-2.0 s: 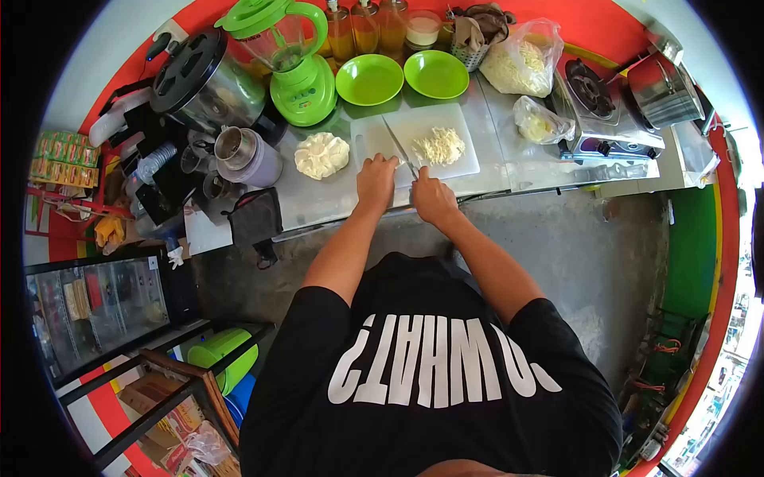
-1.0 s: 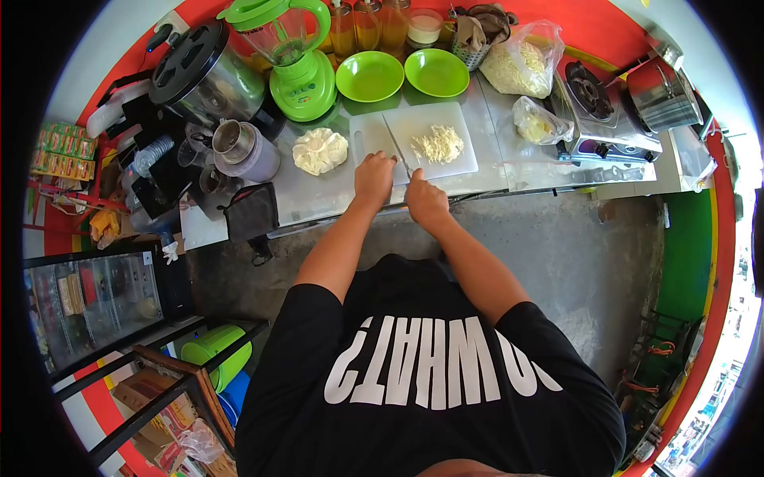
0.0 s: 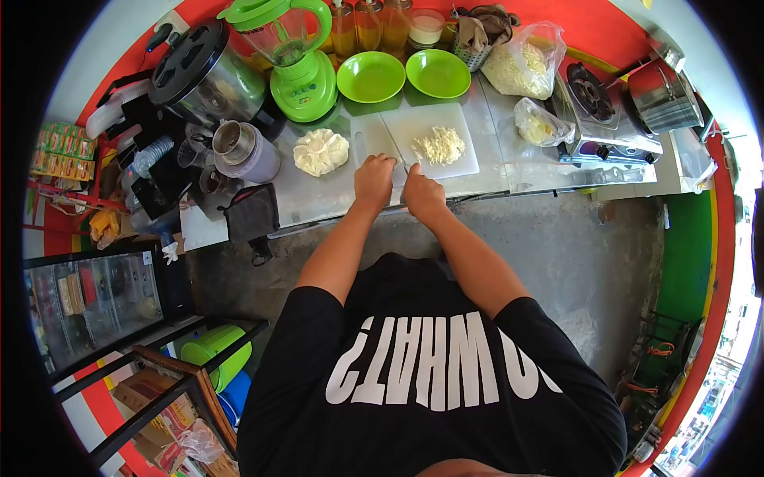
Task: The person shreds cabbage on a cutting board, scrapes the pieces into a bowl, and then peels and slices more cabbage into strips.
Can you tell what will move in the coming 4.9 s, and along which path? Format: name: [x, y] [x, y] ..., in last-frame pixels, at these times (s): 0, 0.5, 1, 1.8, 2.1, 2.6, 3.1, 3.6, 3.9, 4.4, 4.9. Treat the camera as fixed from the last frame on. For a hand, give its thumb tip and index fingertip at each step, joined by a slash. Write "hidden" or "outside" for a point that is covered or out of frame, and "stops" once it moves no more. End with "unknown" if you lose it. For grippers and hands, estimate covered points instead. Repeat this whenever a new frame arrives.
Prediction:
right hand: [412, 189]/[419, 173] [410, 194]/[416, 178] [408, 194]/[414, 180] [408, 190]/[413, 179] [416, 189]/[420, 179] [422, 197]/[425, 188] [417, 192]/[421, 181] [416, 194]/[420, 182] [414, 188]/[418, 177] [415, 197]/[420, 183] [417, 201]/[420, 185]

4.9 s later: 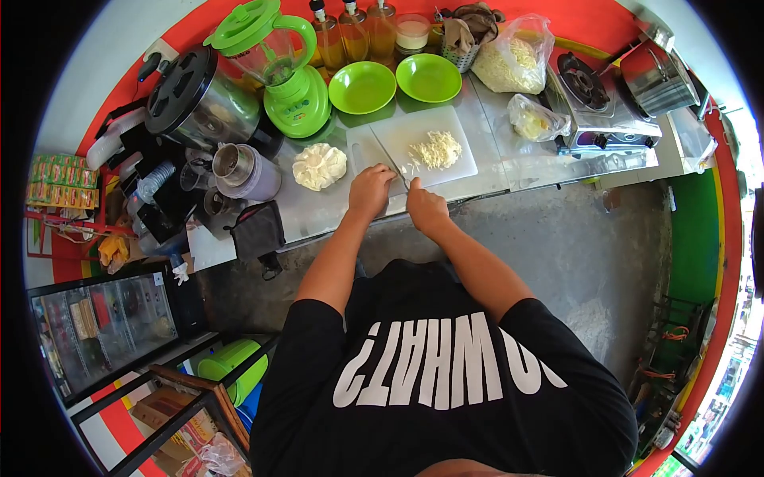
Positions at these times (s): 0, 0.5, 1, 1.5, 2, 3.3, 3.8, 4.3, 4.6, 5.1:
kitchen knife: [395, 166] [395, 165] [393, 163] [391, 164] [392, 169] [422, 164] [406, 178] [406, 181] [401, 177] [395, 170]
right hand: [418, 207]/[419, 191] [415, 204]/[419, 189] [415, 201]/[418, 186] [411, 204]/[414, 188] [413, 206]/[416, 193] [443, 203]/[446, 192] [422, 204]/[431, 196] [432, 215]/[432, 198] [426, 208]/[427, 198] [419, 198]/[421, 190]

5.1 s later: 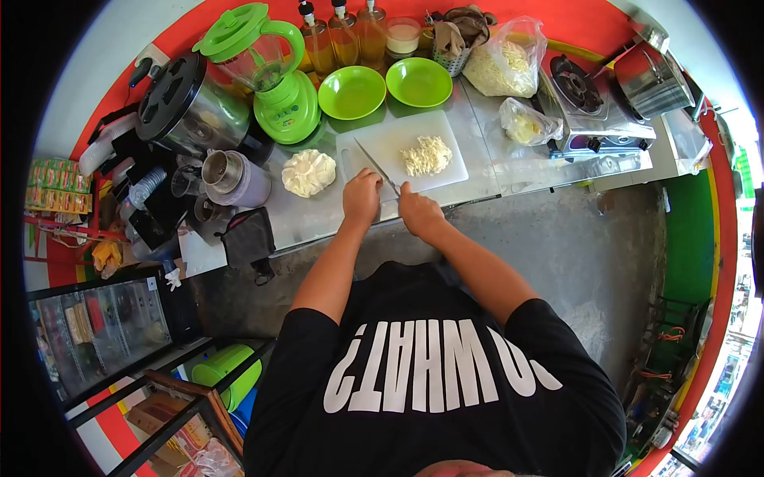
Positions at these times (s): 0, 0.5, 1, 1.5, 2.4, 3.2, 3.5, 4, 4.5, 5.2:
kitchen knife: [384, 176] [383, 172] [382, 174] [382, 176] [403, 172] [384, 185] [385, 186] [381, 182] stops
right hand: [408, 204]/[410, 196] [405, 200]/[408, 192] [403, 201]/[405, 193] [402, 204]/[404, 196] [419, 208]/[429, 198] [404, 217]/[411, 208] [411, 220]/[413, 210] [405, 213]/[408, 206] [402, 212]/[406, 206] [399, 207]/[401, 196]

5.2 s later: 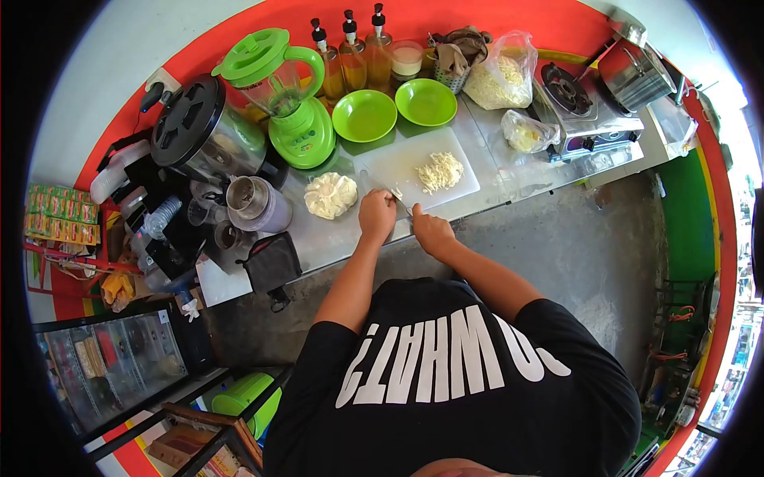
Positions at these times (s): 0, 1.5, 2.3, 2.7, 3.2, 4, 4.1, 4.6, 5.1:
kitchen knife: [399, 200] [400, 197] [396, 195] [395, 191] [394, 195] [426, 190] [414, 194] [400, 200] [399, 201]
right hand: [420, 222]/[421, 211] [417, 226]/[420, 220] [411, 227]/[414, 218] [410, 223]/[413, 214] [411, 230]/[414, 221] [430, 219]/[441, 213] [423, 221]/[432, 214] [411, 229]/[420, 221] [415, 229]/[419, 223]

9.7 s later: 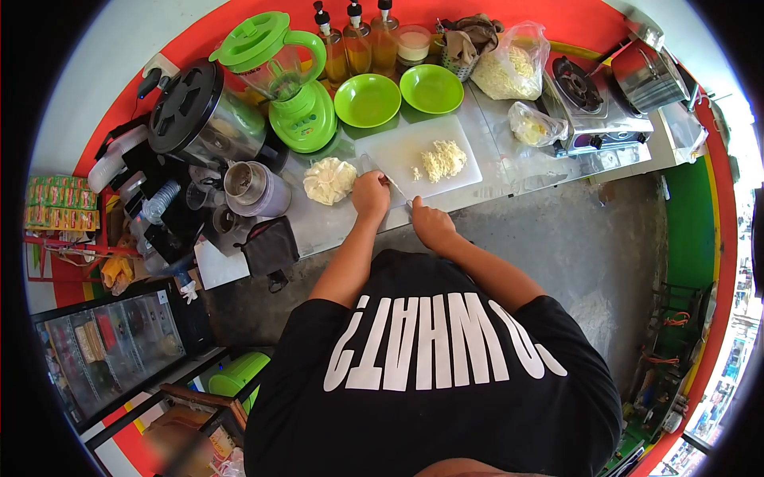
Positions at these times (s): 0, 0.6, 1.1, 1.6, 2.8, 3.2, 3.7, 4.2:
kitchen knife: [398, 188] [394, 186] [392, 181] stops
right hand: [418, 215]/[421, 210] [415, 207]/[417, 203] [413, 206]/[414, 198] [408, 199]/[408, 193] [407, 208]/[409, 201] [407, 212]/[409, 206] stops

